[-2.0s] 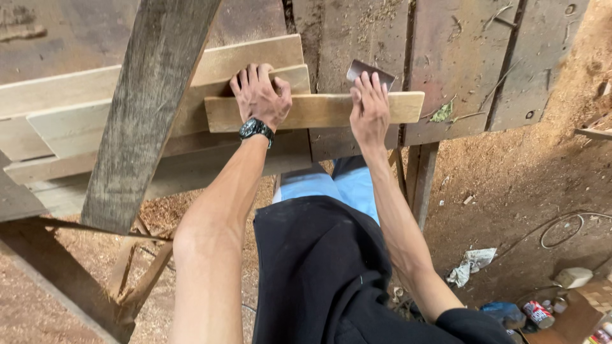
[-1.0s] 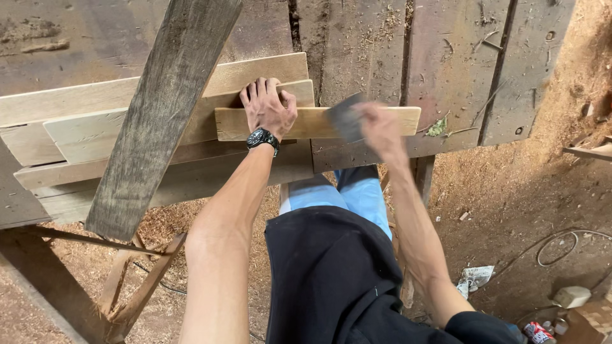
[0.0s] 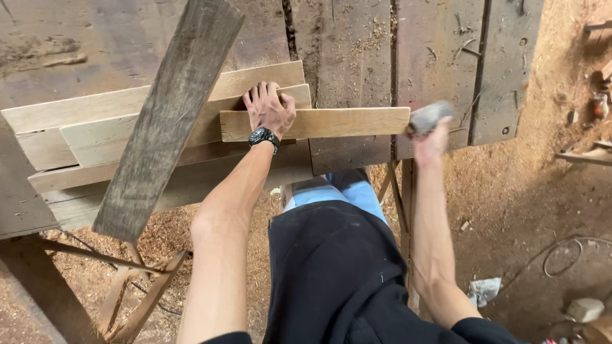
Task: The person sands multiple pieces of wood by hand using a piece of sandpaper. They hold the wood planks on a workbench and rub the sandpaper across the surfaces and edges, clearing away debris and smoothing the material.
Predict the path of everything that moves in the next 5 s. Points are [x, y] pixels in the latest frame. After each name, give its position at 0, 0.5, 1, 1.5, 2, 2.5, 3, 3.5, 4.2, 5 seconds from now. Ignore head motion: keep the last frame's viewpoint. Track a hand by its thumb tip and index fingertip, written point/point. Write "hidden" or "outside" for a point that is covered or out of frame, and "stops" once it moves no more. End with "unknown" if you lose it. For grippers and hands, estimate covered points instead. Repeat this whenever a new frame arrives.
piece of sandpaper: [429, 118] [423, 97] [458, 94] [450, 96] [346, 105] [342, 108] [341, 112] [338, 112] [338, 115] [340, 108]
short light wooden plank: [316, 123] [318, 119] [351, 120] [351, 120] [342, 127] [341, 126] [342, 130] [342, 132] [340, 130] [340, 135]
left hand: [283, 96]/[278, 92] [284, 95]/[280, 88] [281, 100]/[275, 88] [285, 97]/[281, 92] [281, 103]/[277, 98] [280, 106]/[275, 101] stops
right hand: [451, 119]/[434, 114] [430, 97]/[424, 96] [467, 94]/[455, 91] [457, 93]/[445, 93] [349, 118]/[343, 106] [341, 126]/[335, 113] [335, 126]/[332, 115] [334, 128]/[331, 117] [334, 130]/[330, 119] [330, 126]/[328, 115]

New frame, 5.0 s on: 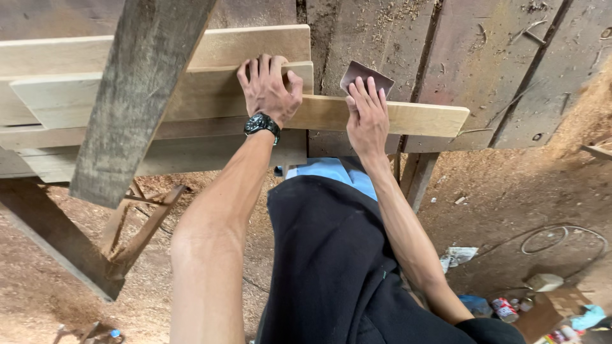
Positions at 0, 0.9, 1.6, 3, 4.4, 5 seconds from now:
piece of sandpaper: [366, 81] [365, 85] [361, 84] [364, 89] [350, 84] [350, 86]
right hand: [350, 103]/[350, 87] [350, 99]/[350, 87] [345, 101]/[345, 88] [350, 107]/[349, 95] [335, 103]/[335, 90] [339, 98]/[336, 88]

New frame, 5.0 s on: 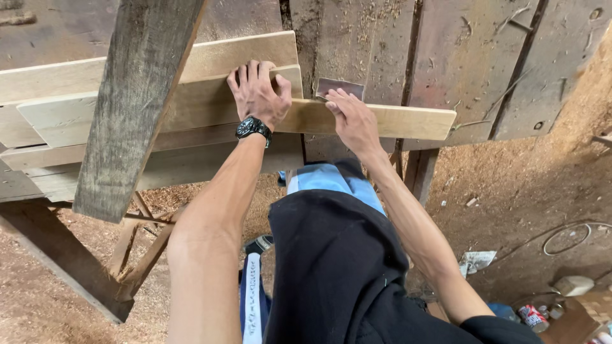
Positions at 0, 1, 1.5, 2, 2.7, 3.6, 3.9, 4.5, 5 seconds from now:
piece of sandpaper: [339, 92] [345, 92] [339, 92] [338, 104] [343, 111] [349, 108] [345, 118] [338, 110] [336, 114]
short light wooden plank: [351, 119] [350, 120] [350, 122] [344, 135] [349, 133] stops
right hand: [330, 104]/[327, 95] [336, 107]/[333, 97] [336, 110]/[332, 99] [330, 122]/[330, 109] [333, 131]/[332, 115] [330, 108]/[338, 119] [330, 110]/[332, 125] [317, 135]/[337, 118] [341, 137]/[337, 121]

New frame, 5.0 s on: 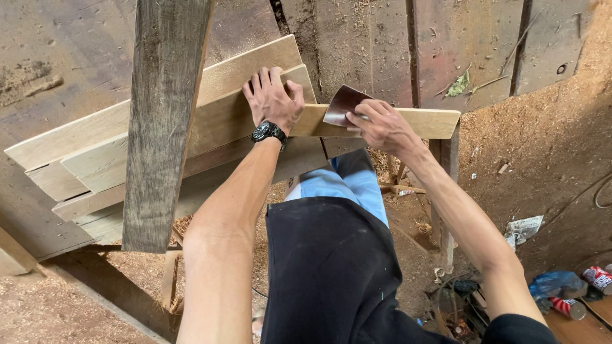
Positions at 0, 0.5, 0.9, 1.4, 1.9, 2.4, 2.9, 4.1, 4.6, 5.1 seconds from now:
piece of sandpaper: [347, 107] [350, 105] [358, 93] [351, 107] [349, 100] [348, 111] [347, 105] [344, 109] [344, 124] [346, 110]
short light wooden plank: [360, 122] [361, 123] [359, 124] [359, 124] [358, 121] [353, 128] [354, 130] [350, 134] stops
right hand: [356, 130]/[350, 114] [366, 126]/[338, 104] [367, 106]/[370, 105] [360, 126]/[342, 102] [351, 119]/[342, 96] [348, 127]/[344, 105] [341, 125]/[341, 104] [342, 124]/[342, 110] [341, 139]/[342, 119] [342, 130]/[344, 113]

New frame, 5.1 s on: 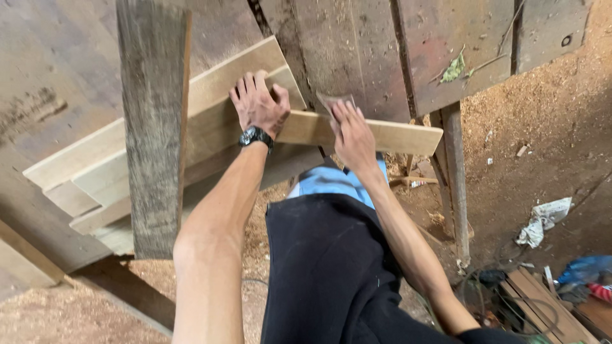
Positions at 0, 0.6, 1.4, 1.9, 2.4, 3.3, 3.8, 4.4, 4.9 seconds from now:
piece of sandpaper: [337, 106] [337, 103] [336, 110] [332, 119] [328, 107] [330, 107] [335, 106] [341, 104] [337, 122]

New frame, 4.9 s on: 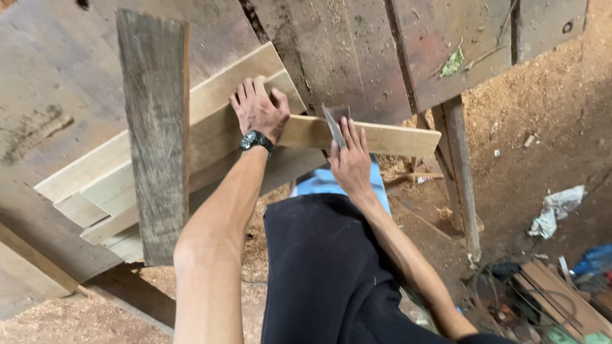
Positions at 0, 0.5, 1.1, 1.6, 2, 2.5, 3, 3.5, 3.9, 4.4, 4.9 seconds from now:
piece of sandpaper: [337, 123] [336, 112] [331, 119] [325, 104] [320, 116] [323, 103] [326, 106] [334, 110] [341, 105] [335, 103] [332, 112]
right hand: [333, 140]/[341, 119] [332, 132]/[338, 115] [322, 133]/[330, 116] [320, 125]/[326, 111] [317, 130]/[322, 114] [319, 125]/[323, 117] [324, 121]/[328, 120] [331, 125]/[335, 123] [336, 121]/[341, 134] [331, 119]/[335, 125] [326, 127]/[332, 119]

